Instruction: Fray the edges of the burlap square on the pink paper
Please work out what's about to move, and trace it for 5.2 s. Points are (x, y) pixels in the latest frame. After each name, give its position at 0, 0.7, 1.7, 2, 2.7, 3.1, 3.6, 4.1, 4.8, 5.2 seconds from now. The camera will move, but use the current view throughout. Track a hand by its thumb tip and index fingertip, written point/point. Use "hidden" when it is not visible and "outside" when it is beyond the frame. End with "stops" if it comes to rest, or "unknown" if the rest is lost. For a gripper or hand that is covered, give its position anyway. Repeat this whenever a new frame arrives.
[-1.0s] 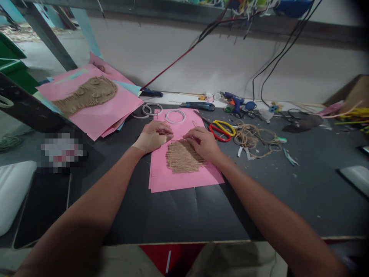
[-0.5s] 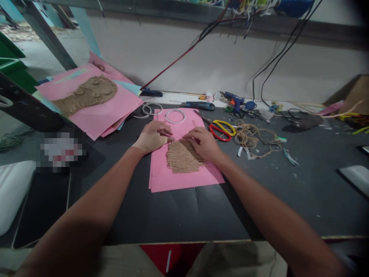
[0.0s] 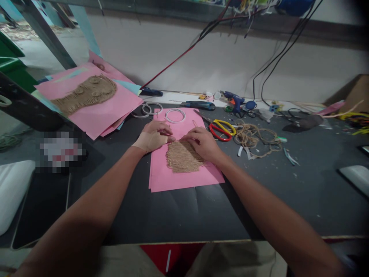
left hand: (173, 140)/(172, 136) (173, 141)/(172, 136) (173, 141)/(172, 136) (173, 141)/(171, 136) (174, 140)/(172, 135) (173, 140)/(172, 135) (173, 140)/(172, 136) (173, 140)/(172, 135) (173, 140)/(171, 136) (170, 131)/(168, 128)
right hand: (187, 138)/(180, 140) (190, 139)/(184, 141) (192, 141)/(183, 143) (196, 140)/(187, 142) (180, 149)/(175, 144) (178, 150)/(175, 145) (188, 148)/(186, 140) (187, 148)/(185, 142) (187, 148)/(186, 142) (187, 144)/(185, 140)

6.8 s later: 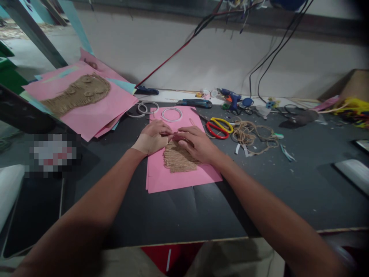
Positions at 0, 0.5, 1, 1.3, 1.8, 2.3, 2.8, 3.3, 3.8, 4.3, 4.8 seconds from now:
short jute twine strand: (172, 135) (174, 135) (177, 132) (178, 132) (177, 131) (179, 135) (179, 139) stops
left hand: (173, 135)/(172, 138) (172, 136)/(171, 137) (169, 135)/(166, 137) (170, 136)/(167, 137) (163, 131)/(161, 133) (170, 132)/(170, 131) (172, 138)/(169, 141) (169, 135)/(167, 136) (170, 138)/(169, 135) stops
right hand: (179, 143)/(173, 138) (181, 139)/(176, 137) (191, 127)/(185, 128) (193, 124)/(188, 127) (193, 123)/(188, 128) (186, 134)/(186, 134) (187, 132)/(185, 136) stops

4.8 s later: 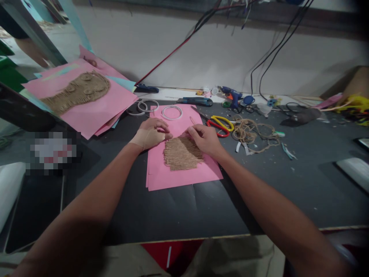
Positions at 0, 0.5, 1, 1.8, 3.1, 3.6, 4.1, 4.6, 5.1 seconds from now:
right hand: (188, 128)/(186, 136) (186, 133)/(186, 135) (187, 131)/(187, 136) (185, 133)/(188, 132) (185, 135)/(186, 133) (185, 135)/(186, 133) (190, 137)/(181, 138) stops

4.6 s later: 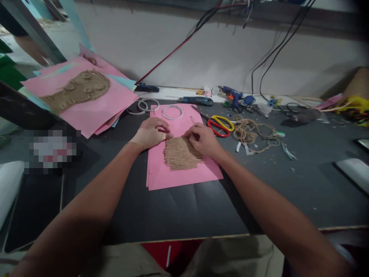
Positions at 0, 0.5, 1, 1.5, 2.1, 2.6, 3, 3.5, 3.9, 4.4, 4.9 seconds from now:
right hand: (191, 136)/(183, 138) (193, 136)/(186, 138) (194, 136)/(187, 136) (194, 135)/(187, 136) (190, 137)/(178, 138) (178, 147)/(173, 141) (187, 139)/(182, 134) (197, 137)/(185, 136) (196, 136)/(185, 137) (196, 134)/(187, 137) (193, 135)/(185, 138)

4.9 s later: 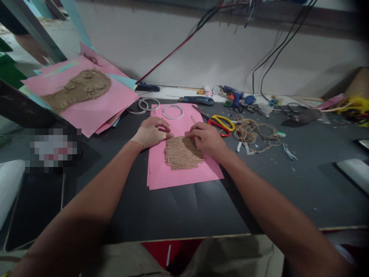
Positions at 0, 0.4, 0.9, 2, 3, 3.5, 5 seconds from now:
left hand: (172, 136)/(170, 133) (172, 136)/(170, 133) (172, 136)/(170, 133) (171, 135)/(170, 133) (159, 127)/(161, 129) (174, 130)/(173, 132) (167, 129)/(166, 130)
right hand: (194, 135)/(185, 138) (194, 135)/(186, 138) (195, 133)/(187, 138) (193, 135)/(184, 139) (196, 134)/(186, 135) (192, 135)/(183, 137) (177, 132)/(173, 134)

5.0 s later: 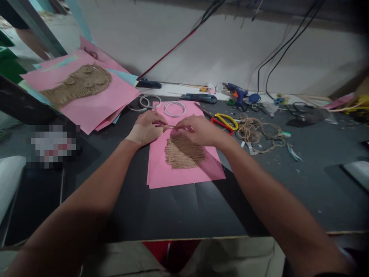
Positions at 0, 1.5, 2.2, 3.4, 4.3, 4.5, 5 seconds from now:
short jute twine strand: (172, 128) (175, 126) (176, 129) (175, 133) stops
right hand: (178, 131)/(175, 132) (188, 129)/(184, 132) (185, 129)/(183, 130) (176, 132)/(175, 133) (177, 134)/(175, 134) (176, 134)/(175, 135) (173, 133)/(177, 135)

